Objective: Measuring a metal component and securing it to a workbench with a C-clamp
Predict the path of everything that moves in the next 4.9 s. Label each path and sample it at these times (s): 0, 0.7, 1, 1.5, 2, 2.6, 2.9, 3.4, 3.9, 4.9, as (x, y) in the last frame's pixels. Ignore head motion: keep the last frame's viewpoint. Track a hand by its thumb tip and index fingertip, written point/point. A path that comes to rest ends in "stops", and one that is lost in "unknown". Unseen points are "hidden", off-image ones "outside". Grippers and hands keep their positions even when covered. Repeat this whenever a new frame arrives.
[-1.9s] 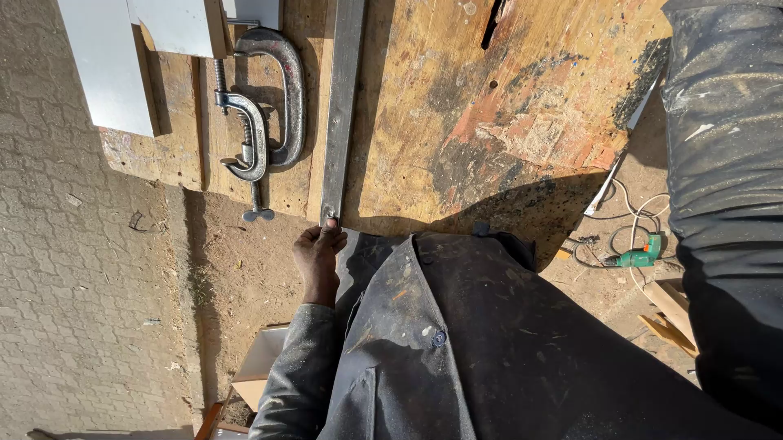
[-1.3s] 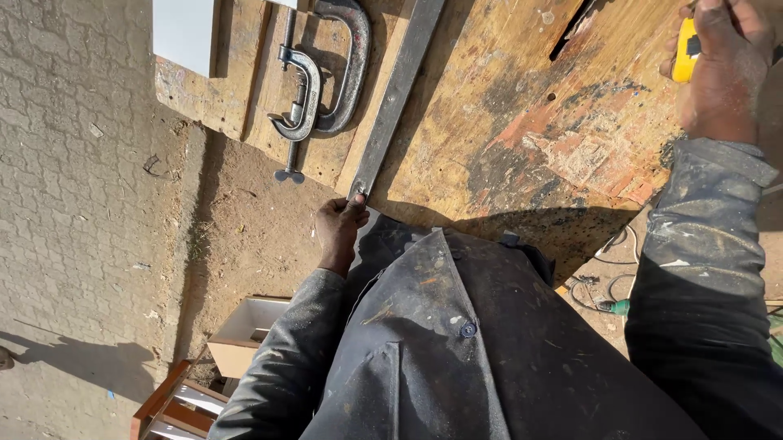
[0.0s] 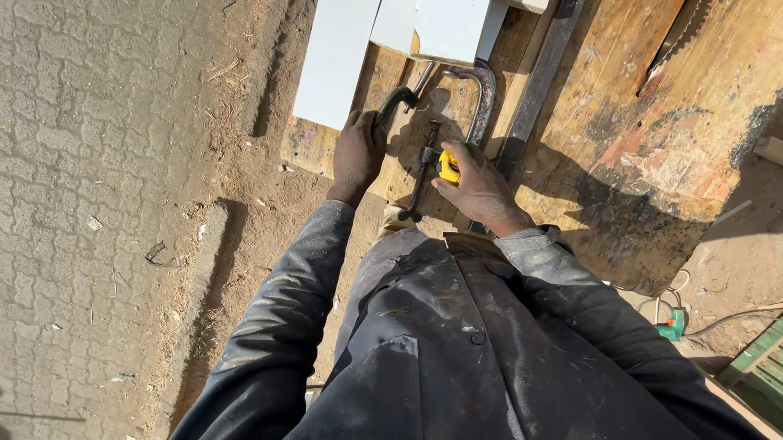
large dark steel C-clamp: (482, 110) (481, 126) (479, 125) (464, 154) (450, 248) (497, 353) (513, 324) (491, 281) (507, 285) (499, 249)
blue and silver C-clamp: (394, 108) (362, 121) stops
yellow tape measure: (449, 167) (396, 150) stops
left hand: (379, 127)/(378, 118) (358, 166)/(360, 148) (379, 183)/(383, 174) (434, 177)/(444, 182) (422, 217)/(431, 236) (494, 320)/(492, 335) (519, 290)/(518, 301) (462, 242)/(475, 262) (494, 271)/(479, 255) (488, 278)/(476, 247)
right hand: (436, 182)/(442, 145) (409, 202)/(431, 184) (412, 191)/(435, 178) (465, 224)/(473, 216) (484, 349)/(488, 339) (566, 415)/(559, 400) (557, 420)/(547, 402) (527, 332)/(525, 318) (518, 302)/(524, 297) (506, 241)/(510, 246)

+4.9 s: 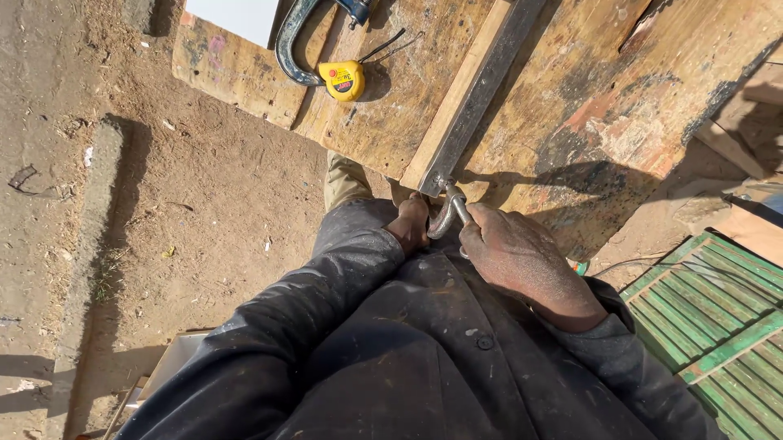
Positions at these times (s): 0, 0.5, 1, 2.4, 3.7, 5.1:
left hand: (431, 236)/(422, 203) (434, 237)/(423, 208) (430, 248)/(431, 223) (430, 238)/(434, 219) (444, 229)/(441, 215) (455, 223)/(445, 215)
right hand: (465, 221)/(466, 222) (433, 232)/(457, 207) (449, 237)/(459, 206) (444, 216)/(474, 226) (454, 220)/(491, 210) (449, 231)/(484, 219)

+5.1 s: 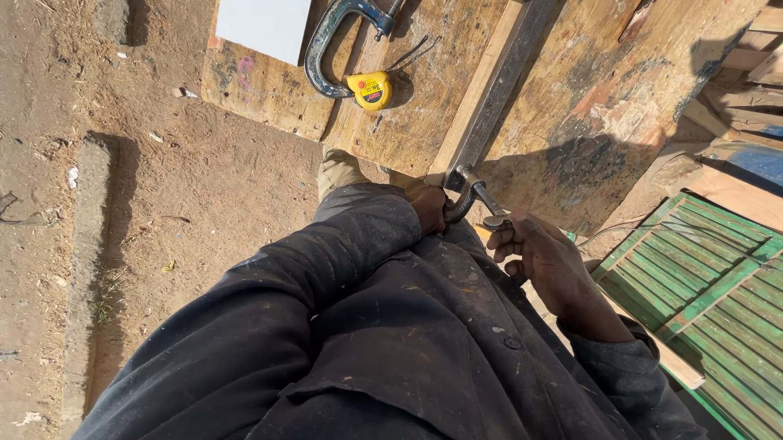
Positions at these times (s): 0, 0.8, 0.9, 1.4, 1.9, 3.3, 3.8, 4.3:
yellow tape measure: (371, 90) (371, 90) (371, 90) (371, 90) (371, 90) (378, 78) (565, 135) (769, 134)
left hand: (467, 208)/(454, 200) (468, 192)/(457, 190) (467, 191)/(456, 189) (469, 192)/(457, 192) (469, 184)/(459, 188) (379, 136)/(387, 151) (543, 123)/(539, 108) (599, 63)/(585, 55)
right hand: (495, 223)/(524, 208) (494, 212)/(520, 207) (498, 209)/(523, 206) (495, 227)/(515, 231) (500, 224)/(515, 235) (380, 109)/(378, 59) (557, 120)/(534, 113) (700, 128)/(677, 114)

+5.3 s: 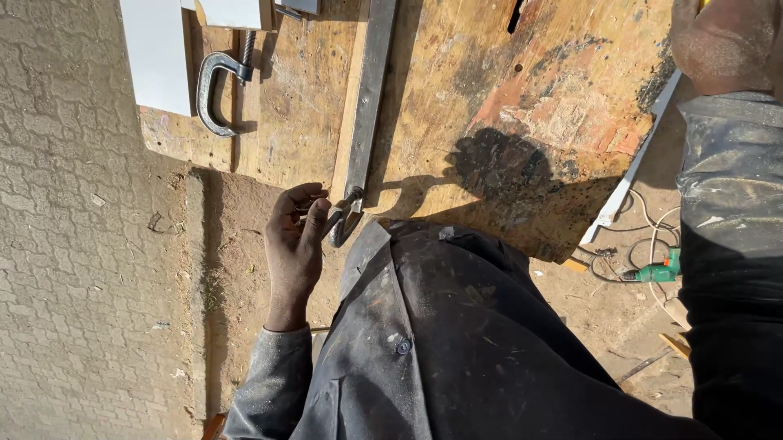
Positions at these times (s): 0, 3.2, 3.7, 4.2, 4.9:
large dark steel C-clamp: (346, 218) (346, 218) (346, 218) (335, 218) (332, 227)
yellow tape measure: (703, 5) hidden hidden (576, 203) hidden
left hand: (324, 199)/(319, 189) (305, 203)/(304, 198) (297, 206)/(295, 199) (315, 243)/(313, 228) (301, 268)/(309, 253)

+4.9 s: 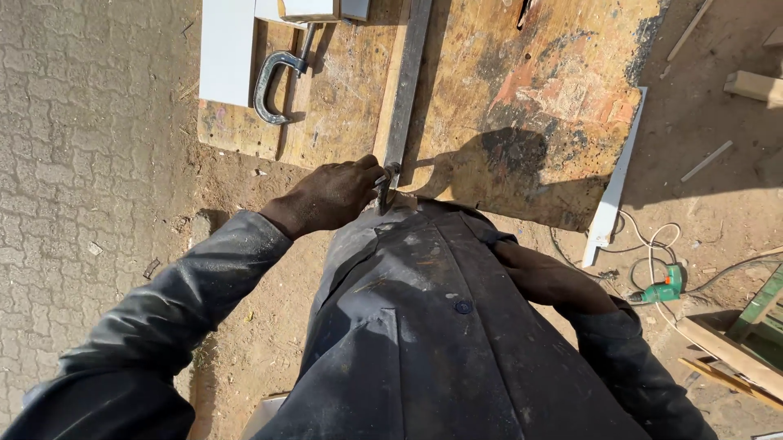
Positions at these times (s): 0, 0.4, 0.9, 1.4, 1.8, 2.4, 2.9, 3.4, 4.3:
large dark steel C-clamp: (384, 187) (375, 201) (371, 201) (378, 193) (383, 186) (382, 182) (381, 184) (382, 186) (385, 189)
blue and silver C-clamp: (267, 81) (267, 81) (267, 81) (267, 81) (267, 81) (267, 81) (267, 81) (267, 81) (288, 55)
left hand: (373, 195)/(377, 188) (373, 189)/(384, 190) (400, 199)/(389, 190) (384, 197)/(375, 175) (395, 193)/(390, 168) (391, 192)/(386, 166) (391, 191)/(390, 174) (400, 191)/(403, 191) (289, 75)/(273, 52)
right hand: (476, 271)/(469, 248) (423, 246)/(424, 231) (304, 187)/(338, 207) (361, 147)/(360, 181) (365, 222)/(371, 203) (356, 218)/(370, 185) (334, 186)/(351, 176) (318, 172)/(355, 179) (477, 266)/(478, 265)

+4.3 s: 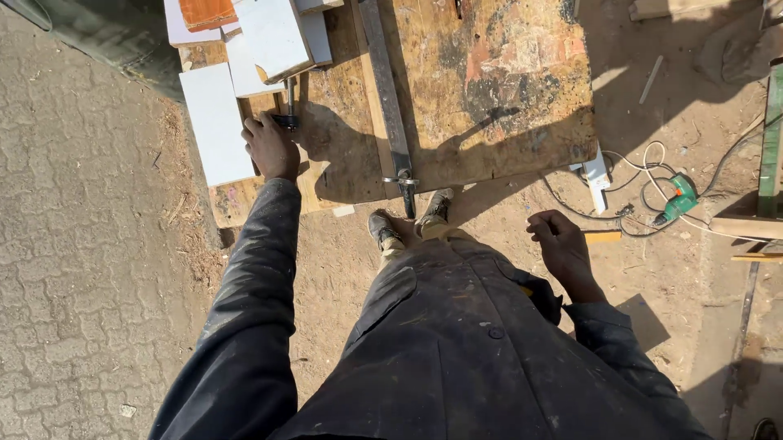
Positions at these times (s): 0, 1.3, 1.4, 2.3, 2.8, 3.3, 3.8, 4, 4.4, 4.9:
blue and silver C-clamp: (279, 120) outside outside outside outside outside outside outside outside outside
left hand: (285, 138)/(265, 123) outside outside outside outside outside outside outside outside outside
right hand: (530, 220)/(529, 221) outside outside outside outside outside outside outside outside outside

